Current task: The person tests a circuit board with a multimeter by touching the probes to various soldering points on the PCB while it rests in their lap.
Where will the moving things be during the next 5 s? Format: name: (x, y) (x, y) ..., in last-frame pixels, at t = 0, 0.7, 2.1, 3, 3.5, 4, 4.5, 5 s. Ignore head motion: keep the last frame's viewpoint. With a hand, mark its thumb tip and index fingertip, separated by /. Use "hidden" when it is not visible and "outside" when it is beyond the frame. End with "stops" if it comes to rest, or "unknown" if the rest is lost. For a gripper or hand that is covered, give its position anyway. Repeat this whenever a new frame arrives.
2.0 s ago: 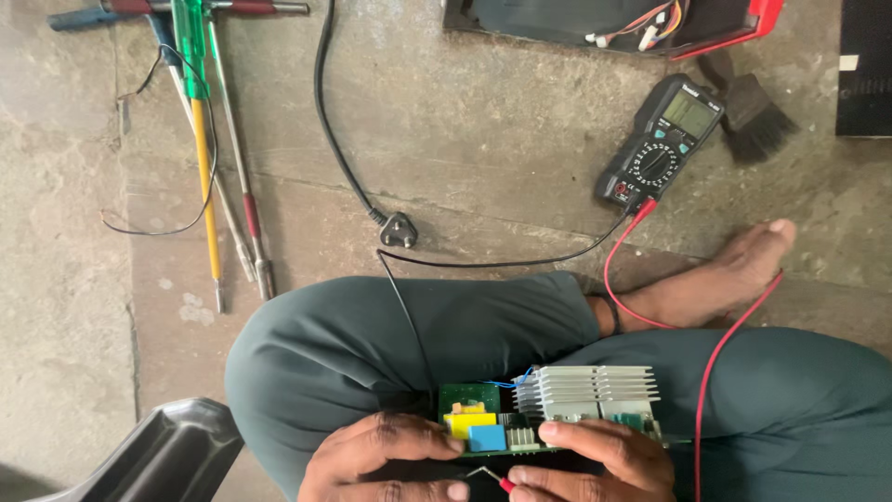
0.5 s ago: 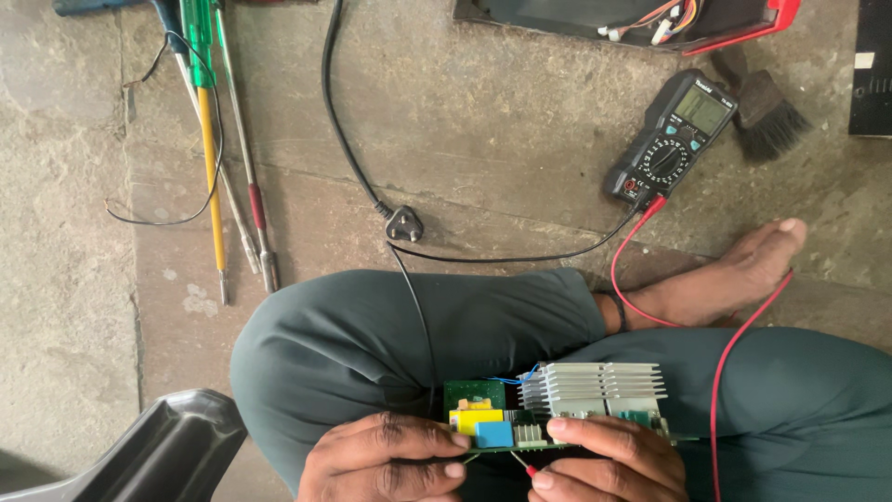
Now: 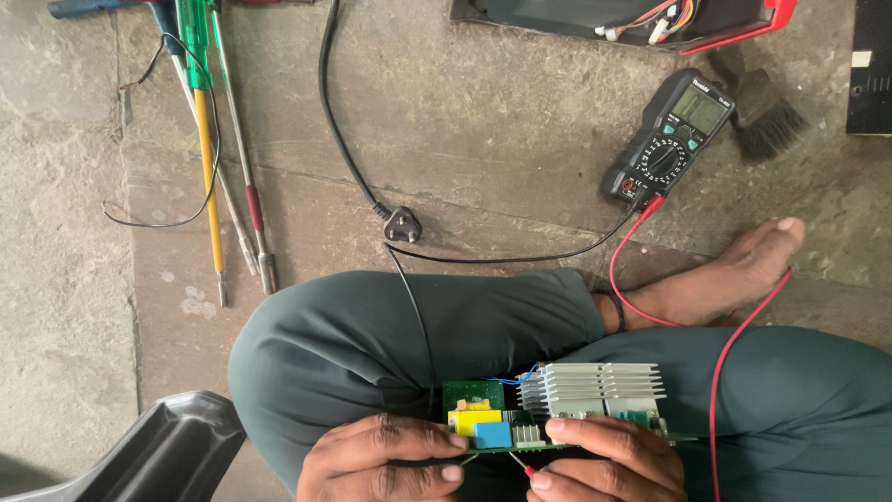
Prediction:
green circuit board: (552, 411) (550, 409) (547, 400) (546, 402) (545, 402) (550, 395) (552, 394) (551, 382)
red multimeter probe: (531, 473) (528, 468) (529, 453) (523, 455) (521, 456) (580, 478) (551, 433) (538, 398)
black multimeter probe: (468, 460) (465, 456) (466, 446) (463, 444) (458, 444) (368, 469) (389, 409) (377, 403)
left hand: (460, 490)/(446, 467) (458, 493)/(442, 462) (457, 481)/(445, 453) (454, 471)/(442, 450) (448, 480)/(434, 453) (449, 459)/(444, 432) (453, 402)/(453, 379) (438, 387)/(442, 363)
right hand: (532, 490)/(534, 477) (524, 482)/(533, 475) (540, 462)/(538, 455) (522, 463)/(525, 461) (516, 462)/(525, 461) (531, 444)/(545, 436) (521, 415)/(537, 416) (506, 391)/(521, 378)

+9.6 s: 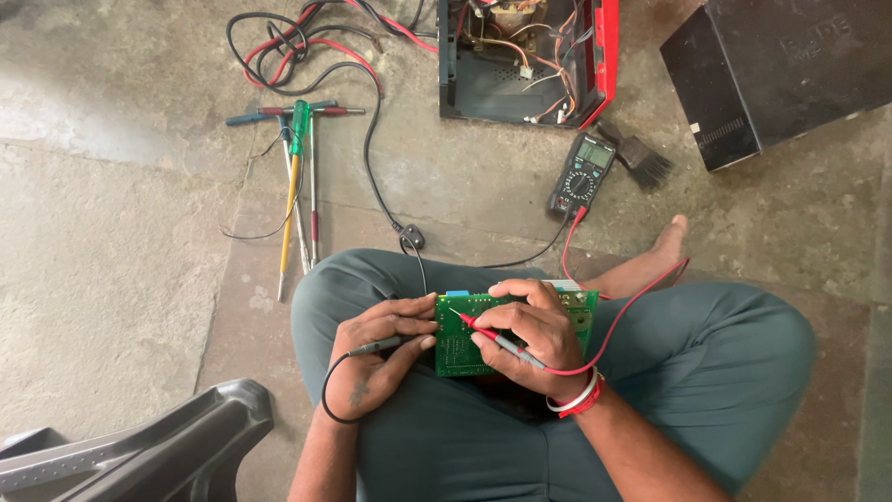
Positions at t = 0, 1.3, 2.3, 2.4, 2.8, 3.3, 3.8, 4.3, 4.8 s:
green circuit board: (511, 330) (511, 331) (511, 332) (511, 332) (511, 331) (510, 332) (512, 335) (498, 334) (506, 363)
red multimeter probe: (499, 340) (497, 341) (497, 341) (496, 341) (496, 341) (497, 340) (507, 335) (498, 304) (550, 323)
black multimeter probe: (386, 343) (385, 341) (388, 345) (388, 345) (386, 346) (388, 347) (388, 350) (376, 352) (337, 349)
left hand: (428, 341)/(432, 324) (428, 338)/(432, 321) (431, 339)/(432, 322) (432, 340)/(433, 322) (429, 344)/(432, 327) (429, 344)/(432, 327) (431, 349)/(435, 330) (420, 352)/(424, 335) (375, 340)/(378, 322)
right hand: (476, 336)/(482, 324) (477, 335)/(478, 325) (474, 336)/(478, 325) (475, 336)/(477, 326) (475, 336)/(478, 324) (477, 335)/(481, 324) (482, 330)/(487, 315) (472, 308)/(479, 296) (513, 322)/(516, 309)

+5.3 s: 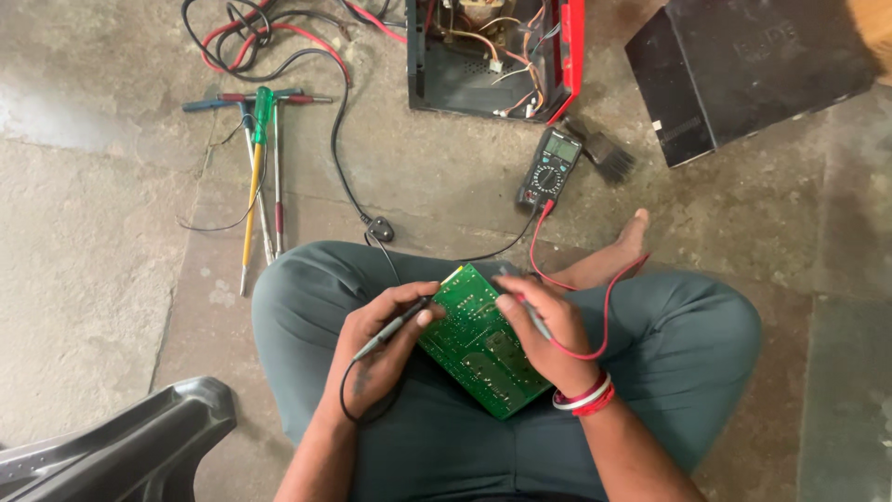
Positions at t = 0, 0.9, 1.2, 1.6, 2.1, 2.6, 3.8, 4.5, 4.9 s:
green circuit board: (481, 342) (468, 328) stops
red multimeter probe: (531, 312) (505, 324) (503, 321) (501, 322) (503, 322) (503, 324) (486, 323) stops
black multimeter probe: (390, 329) (407, 336) stops
right hand: (502, 300)/(500, 280) (485, 300)/(484, 283) (483, 297)/(481, 280) (482, 299)/(481, 279) (482, 298)/(482, 282) (482, 299)/(482, 282) (465, 309)/(466, 290) stops

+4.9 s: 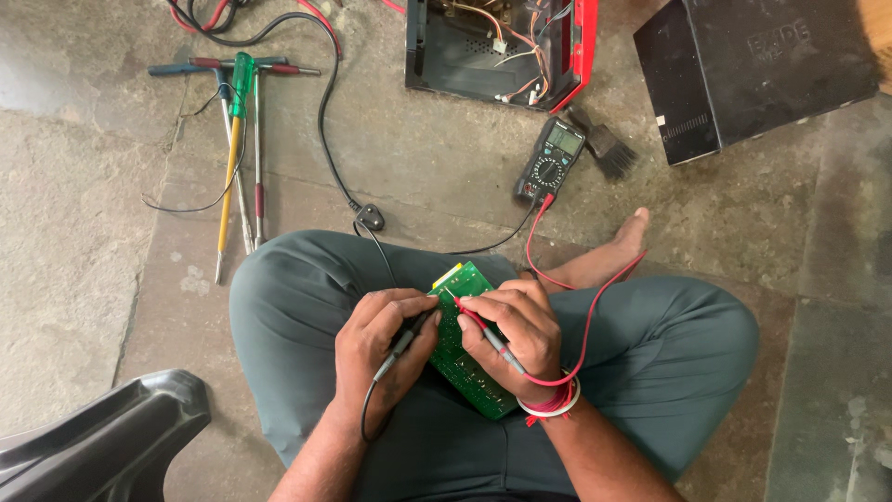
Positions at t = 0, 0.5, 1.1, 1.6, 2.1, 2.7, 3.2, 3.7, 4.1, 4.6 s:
red multimeter probe: (488, 333) (492, 331) (491, 333) (489, 334) (490, 334) (507, 330) stops
right hand: (464, 315)/(467, 300) (470, 310)/(473, 297) (466, 314)/(469, 299) (464, 313)/(469, 301) (463, 314)/(467, 299) (486, 304)/(493, 293) stops

